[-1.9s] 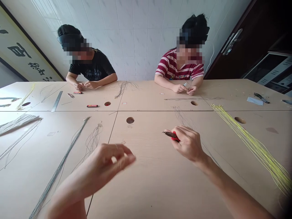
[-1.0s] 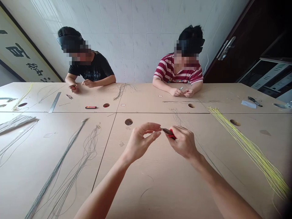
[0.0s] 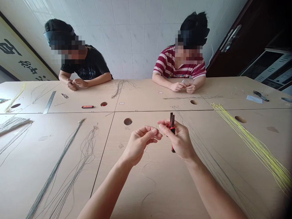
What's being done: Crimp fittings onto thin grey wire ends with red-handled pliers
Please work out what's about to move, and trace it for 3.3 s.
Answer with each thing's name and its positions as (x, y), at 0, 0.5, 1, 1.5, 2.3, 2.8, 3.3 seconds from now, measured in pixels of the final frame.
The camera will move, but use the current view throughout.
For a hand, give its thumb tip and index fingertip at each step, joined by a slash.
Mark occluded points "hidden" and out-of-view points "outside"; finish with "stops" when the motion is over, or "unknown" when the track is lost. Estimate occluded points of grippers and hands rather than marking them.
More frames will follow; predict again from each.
red-handled pliers: (172, 129) (173, 132) (170, 136) (167, 135) stops
left hand: (157, 129)/(158, 134) (157, 130)/(160, 136) (158, 132)/(161, 134) (152, 141)/(163, 131) (154, 134)/(154, 137) (154, 136)/(155, 140) (153, 134)/(153, 138)
right hand: (161, 125)/(159, 126) (160, 130)/(160, 133) (162, 133)/(159, 134) (161, 131)/(160, 136) (155, 135)/(158, 140) (156, 137)/(160, 142) (155, 138)/(158, 140)

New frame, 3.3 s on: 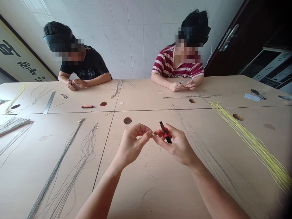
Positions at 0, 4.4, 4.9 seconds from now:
red-handled pliers: (166, 134) (194, 158) (163, 151)
thin grey wire: (150, 175) (64, 199) (77, 180)
left hand: (152, 131)/(152, 135) (82, 145)/(84, 146) (97, 129)/(97, 131)
right hand: (154, 136)/(157, 137) (186, 157)/(184, 143) (157, 152)/(154, 141)

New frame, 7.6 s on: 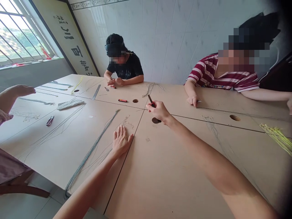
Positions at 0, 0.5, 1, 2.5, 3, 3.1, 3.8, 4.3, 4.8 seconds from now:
red-handled pliers: (153, 105) (191, 97) outside (211, 117) (209, 118) (208, 118) (209, 117) (209, 118) (214, 119)
thin grey wire: (133, 133) (155, 123) (189, 108) (197, 136) (195, 136) (195, 136) (195, 136) (194, 138) (192, 142)

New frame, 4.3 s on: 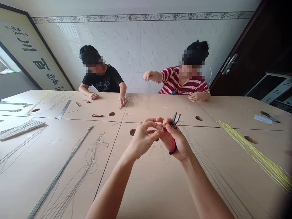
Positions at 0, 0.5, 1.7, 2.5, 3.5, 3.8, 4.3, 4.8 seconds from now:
red-handled pliers: (171, 129) (174, 131) (176, 134) (176, 132) (175, 133) (173, 132) (175, 132) (177, 132)
thin grey wire: (162, 152) (159, 158) (163, 169) (163, 168) (163, 168) (163, 170) (161, 171) (160, 172)
left hand: (165, 130)/(163, 133) (156, 128)/(156, 132) (158, 130)/(164, 133) (160, 128)/(160, 136) (160, 129)/(165, 128) (159, 131)/(166, 132) (157, 132)/(165, 133) (157, 127)/(161, 121)
right hand: (166, 123)/(166, 126) (170, 126)/(169, 131) (163, 128)/(163, 134) (163, 130)/(163, 134) (165, 130)/(163, 131) (165, 128)/(171, 138) (167, 128)/(171, 137) (167, 128)/(167, 134)

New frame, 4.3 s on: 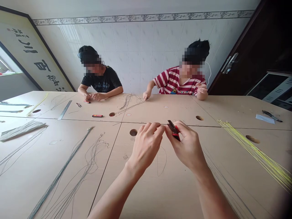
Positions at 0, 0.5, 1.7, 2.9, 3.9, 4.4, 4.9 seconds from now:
left hand: (157, 132)/(165, 132) (156, 127)/(161, 121) (162, 129)/(161, 133) (160, 129)/(160, 133) (160, 129)/(162, 131) (159, 130)/(161, 134) (160, 130)/(162, 135)
right hand: (166, 128)/(171, 137) (166, 127)/(167, 133) (166, 130)/(167, 133) (167, 130)/(166, 132) (165, 131)/(169, 136) stops

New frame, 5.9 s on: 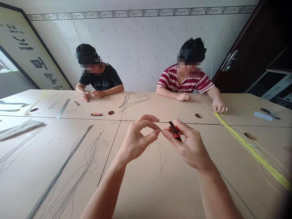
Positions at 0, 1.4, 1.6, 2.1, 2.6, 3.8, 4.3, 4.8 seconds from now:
red-handled pliers: (176, 132) (176, 133) (176, 133) (177, 132) (181, 130) (187, 126) (188, 130) (200, 125)
thin grey wire: (161, 172) (161, 172) (160, 172) (160, 172) (160, 171) (147, 119) (149, 122) (185, 152)
left hand: (159, 131)/(161, 134) (158, 132)/(158, 136) (159, 132)/(159, 135) (158, 128)/(159, 131) (165, 131)/(168, 131) (134, 116)/(145, 145) (95, 104)/(109, 95) (175, 131)/(181, 159)
right hand: (163, 130)/(167, 135) (164, 131)/(170, 138) (164, 131)/(169, 138) (165, 130)/(170, 137) (168, 127)/(171, 133) (177, 117)/(177, 123) (175, 124)/(176, 131) (189, 116)/(188, 121)

